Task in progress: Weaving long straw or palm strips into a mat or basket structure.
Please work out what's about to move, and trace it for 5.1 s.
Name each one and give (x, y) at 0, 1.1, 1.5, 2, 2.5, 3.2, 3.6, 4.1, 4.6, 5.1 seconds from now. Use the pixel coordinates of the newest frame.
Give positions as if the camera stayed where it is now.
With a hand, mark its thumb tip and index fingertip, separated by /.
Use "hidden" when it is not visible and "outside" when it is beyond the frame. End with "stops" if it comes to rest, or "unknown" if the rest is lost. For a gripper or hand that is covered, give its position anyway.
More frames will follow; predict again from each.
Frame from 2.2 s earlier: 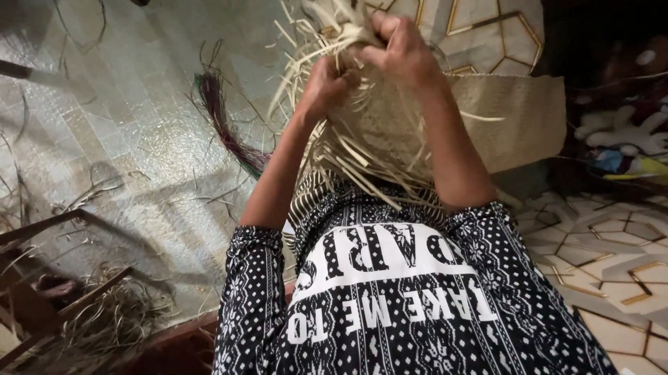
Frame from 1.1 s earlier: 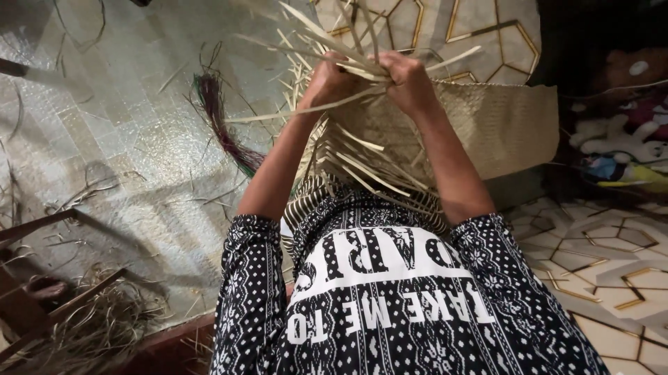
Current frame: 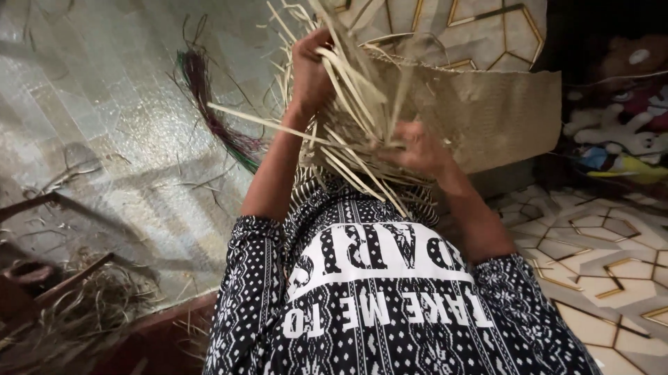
left hand: (340, 37)/(344, 41) (345, 70)/(341, 81) (342, 78)/(345, 83) (345, 84)/(353, 89) (352, 86)/(357, 96) (287, 3)/(292, 10) (261, 46)/(270, 71) (324, 111)/(308, 83) (356, 59)/(346, 59) (364, 49)/(353, 50)
right hand: (375, 156)/(373, 146) (462, 148)/(463, 140) (349, 88)/(347, 70) (359, 78)/(356, 66) (351, 72)/(359, 67) (358, 69)/(361, 68) (348, 74)/(350, 68) (357, 74)/(350, 60) (368, 58)/(361, 53) (358, 67)/(354, 68)

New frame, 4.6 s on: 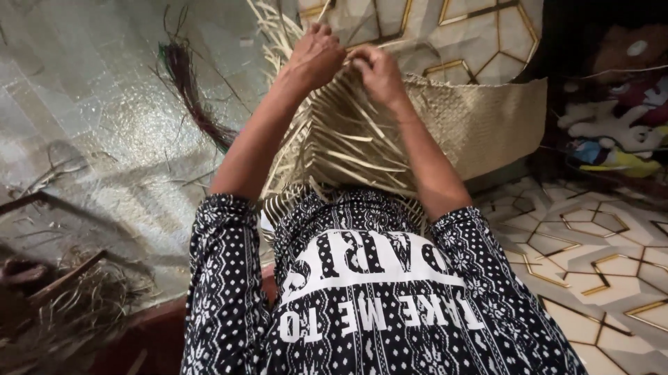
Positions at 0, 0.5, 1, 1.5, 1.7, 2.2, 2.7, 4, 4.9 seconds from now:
left hand: (344, 61)/(333, 61) (352, 54)/(340, 54) (355, 77)/(357, 83) (345, 128)/(356, 99) (344, 133)/(353, 117) (339, 116)/(349, 116) (327, 74)/(335, 91) (323, 76)/(327, 78) (324, 74)/(328, 76)
right hand: (356, 62)/(349, 57) (346, 73)/(342, 74) (361, 69)/(347, 64) (360, 77)/(348, 74) (356, 77)/(346, 73) (344, 85)/(351, 75) (346, 81)/(345, 79) (341, 76)/(340, 70) (336, 74)/(341, 71)

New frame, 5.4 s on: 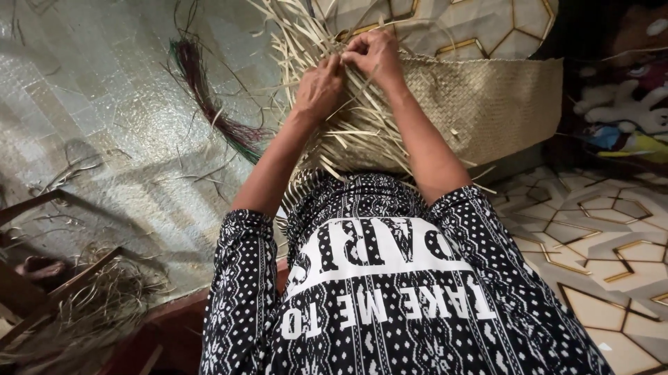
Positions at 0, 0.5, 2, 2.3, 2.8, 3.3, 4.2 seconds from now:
partly woven straw mat with loose strips: (413, 109) (413, 109) (414, 107) (409, 109) (405, 110) stops
left hand: (346, 72)/(342, 65) (341, 73)/(340, 71) (317, 104)/(312, 99) (314, 81)/(305, 96) (314, 93)/(316, 103) (311, 93)/(314, 100) (316, 82)/(320, 92)
right hand: (344, 53)/(349, 51) (353, 58)/(350, 56) (341, 52)/(341, 52) (337, 55)/(344, 55) (316, 75)/(314, 76) (320, 98)/(319, 91) (331, 93)/(339, 92)

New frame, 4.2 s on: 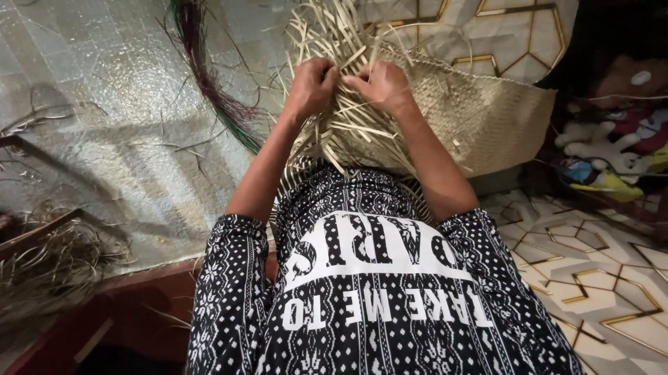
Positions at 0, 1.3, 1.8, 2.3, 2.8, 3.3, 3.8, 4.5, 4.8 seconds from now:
left hand: (335, 70)/(338, 81) (337, 68)/(342, 73) (340, 68)/(343, 78) (346, 63)/(348, 74) (349, 61)/(355, 69) (351, 61)/(353, 71) (355, 65)/(359, 72) (356, 61)/(362, 66) (358, 54)/(357, 67)
right hand: (348, 84)/(355, 85) (339, 59)/(346, 58) (363, 61)/(365, 80) (359, 76)/(363, 77) (346, 41)/(345, 40) (362, 64)/(363, 71) (357, 52)/(358, 56) (362, 53)/(371, 46) (362, 68)/(367, 63)

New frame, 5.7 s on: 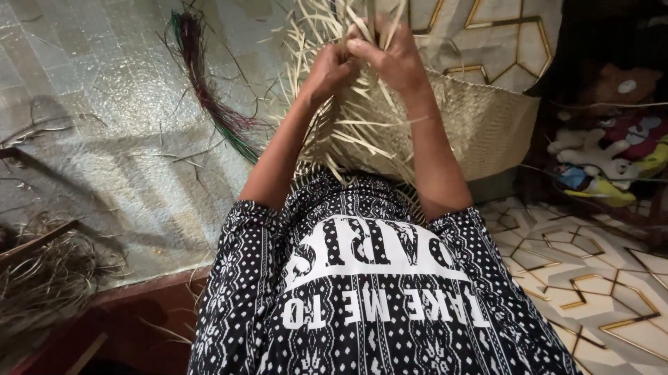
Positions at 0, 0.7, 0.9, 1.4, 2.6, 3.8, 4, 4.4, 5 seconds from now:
left hand: (359, 56)/(353, 72) (349, 59)/(355, 67) (361, 56)/(361, 64) (361, 60)/(365, 62) (370, 54)/(367, 62) (371, 42)/(373, 49) (369, 46)/(381, 33) (350, 3)/(359, 2) (331, 10)/(340, 15)
right hand: (347, 41)/(348, 36) (357, 74)/(366, 66) (371, 54)/(381, 67) (371, 58)/(372, 61) (380, 45)/(386, 33) (378, 55)/(371, 51) (386, 78)/(382, 51) (375, 91)/(377, 62) (367, 91)/(374, 57)

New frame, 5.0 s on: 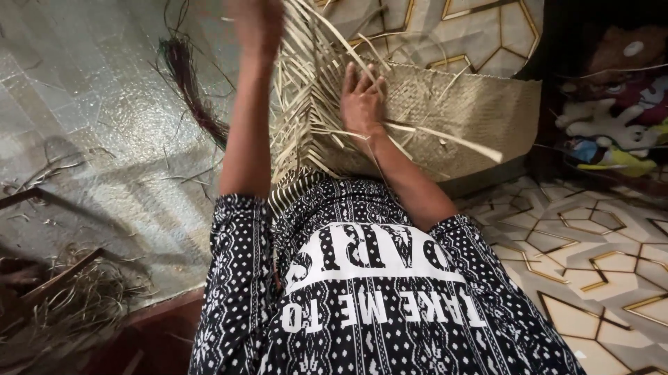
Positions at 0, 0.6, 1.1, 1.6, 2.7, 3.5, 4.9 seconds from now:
left hand: (302, 26)/(311, 29) (326, 87)/(316, 67) (316, 71)/(312, 86) (325, 78)/(327, 87) (339, 38)/(338, 56) (324, 57)/(330, 59) (332, 75)/(330, 69)
right hand: (352, 98)/(353, 64) (349, 91)/(351, 62) (346, 93)/(349, 62) (447, 109)/(449, 109) (344, 59)/(350, 63) (344, 55)/(351, 62) (341, 61)/(352, 61)

